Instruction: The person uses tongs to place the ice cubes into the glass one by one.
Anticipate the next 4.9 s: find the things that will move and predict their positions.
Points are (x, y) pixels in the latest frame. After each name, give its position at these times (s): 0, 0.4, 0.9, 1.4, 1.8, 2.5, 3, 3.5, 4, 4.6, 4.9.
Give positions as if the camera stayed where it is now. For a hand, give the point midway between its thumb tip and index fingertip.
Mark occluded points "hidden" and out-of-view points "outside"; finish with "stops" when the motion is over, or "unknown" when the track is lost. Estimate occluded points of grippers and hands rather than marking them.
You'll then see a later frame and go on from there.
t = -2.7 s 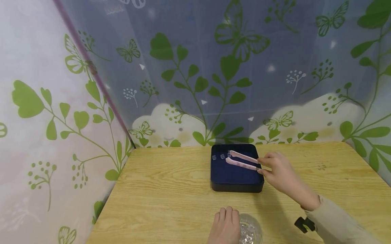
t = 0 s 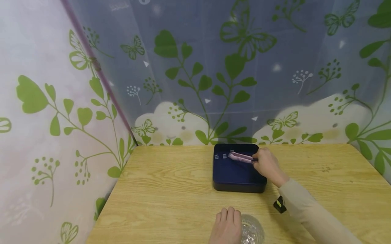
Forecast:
pink tongs: (247, 159) (250, 158) (254, 159) (262, 167) (270, 178) (279, 220) (280, 231) (277, 229) (275, 220) (269, 200) (264, 185)
clear ice cube: (231, 155) (233, 153) (235, 154) (238, 160) (243, 170) (247, 213) (248, 225) hidden hidden hidden hidden
right hand: (252, 157) (255, 157) (259, 161) (267, 168) (277, 179) (288, 220) (286, 228) (283, 225) (280, 217) (274, 198) (271, 185)

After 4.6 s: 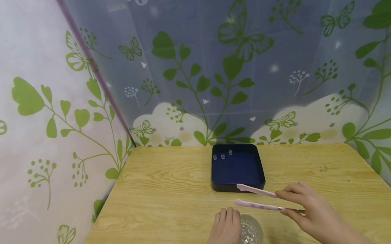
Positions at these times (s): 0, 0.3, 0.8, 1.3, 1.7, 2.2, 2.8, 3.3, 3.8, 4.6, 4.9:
pink tongs: (267, 200) (262, 185) (254, 163) (245, 156) (240, 157) (237, 159) (237, 159) (240, 159) (246, 161) (261, 177) (267, 194)
clear ice cube: (223, 157) (223, 157) (223, 157) (223, 157) (223, 157) (222, 157) (222, 156) (224, 155) (228, 156) (238, 170) (240, 187)
right hand: (272, 198) (269, 185) (259, 164) (247, 155) (243, 156) (241, 157) (242, 157) (246, 157) (252, 159) (268, 178) (271, 194)

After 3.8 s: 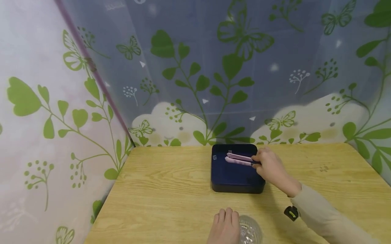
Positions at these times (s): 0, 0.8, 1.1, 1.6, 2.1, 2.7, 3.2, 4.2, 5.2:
pink tongs: (246, 161) (261, 177) (268, 195) (274, 223) (273, 230) (271, 228) (268, 215) (247, 163) (231, 158)
clear ice cube: (227, 157) (238, 170) (240, 188) (243, 216) (242, 224) hidden hidden hidden hidden
right hand: (251, 159) (268, 178) (271, 195) (280, 223) (279, 229) (277, 225) (271, 214) (251, 163) (235, 156)

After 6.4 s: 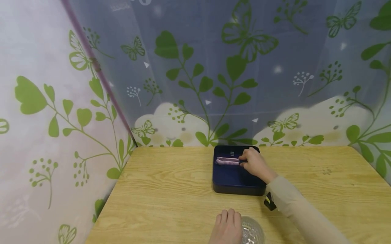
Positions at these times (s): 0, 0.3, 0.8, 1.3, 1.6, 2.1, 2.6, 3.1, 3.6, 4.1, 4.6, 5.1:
pink tongs: (233, 161) (237, 162) (243, 166) (254, 172) (262, 180) (278, 217) (279, 233) (278, 231) (277, 222) (265, 186) (254, 161) (249, 158)
clear ice cube: (218, 161) (221, 162) (224, 164) (233, 168) (238, 177) (246, 212) (246, 227) hidden hidden hidden hidden hidden
right hand: (238, 159) (241, 160) (247, 164) (260, 170) (269, 181) (283, 216) (283, 231) (281, 229) (280, 218) (271, 186) (258, 161) (252, 158)

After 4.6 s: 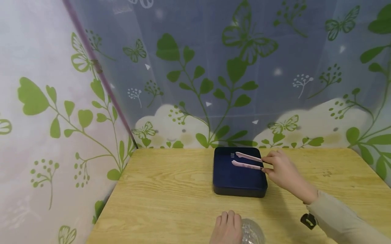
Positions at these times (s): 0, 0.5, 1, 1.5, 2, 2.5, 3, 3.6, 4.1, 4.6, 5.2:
pink tongs: (254, 163) (249, 159) (245, 159) (243, 160) (243, 161) (245, 161) (253, 164) (257, 172) (269, 195) (280, 228) (281, 234)
clear ice cube: (232, 156) (232, 156) (232, 156) (230, 157) (229, 158) (230, 158) (235, 159) (236, 165) (240, 188) (246, 220) (247, 227)
right hand: (258, 163) (252, 159) (249, 159) (247, 159) (248, 159) (250, 161) (258, 164) (265, 173) (278, 197) (288, 227) (289, 234)

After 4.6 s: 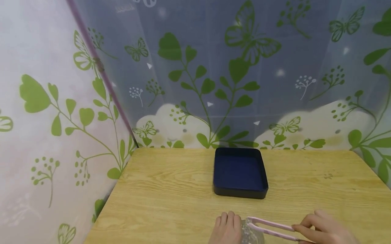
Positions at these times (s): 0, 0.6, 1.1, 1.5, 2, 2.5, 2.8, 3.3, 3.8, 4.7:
pink tongs: (281, 230) (282, 237) (281, 235) (284, 223) (295, 196) (311, 188) (314, 193) (312, 201) (311, 200) (314, 200)
right hand: (289, 230) (290, 237) (290, 234) (291, 225) (302, 203) (314, 194) (318, 196) (312, 203) (309, 203) (313, 199)

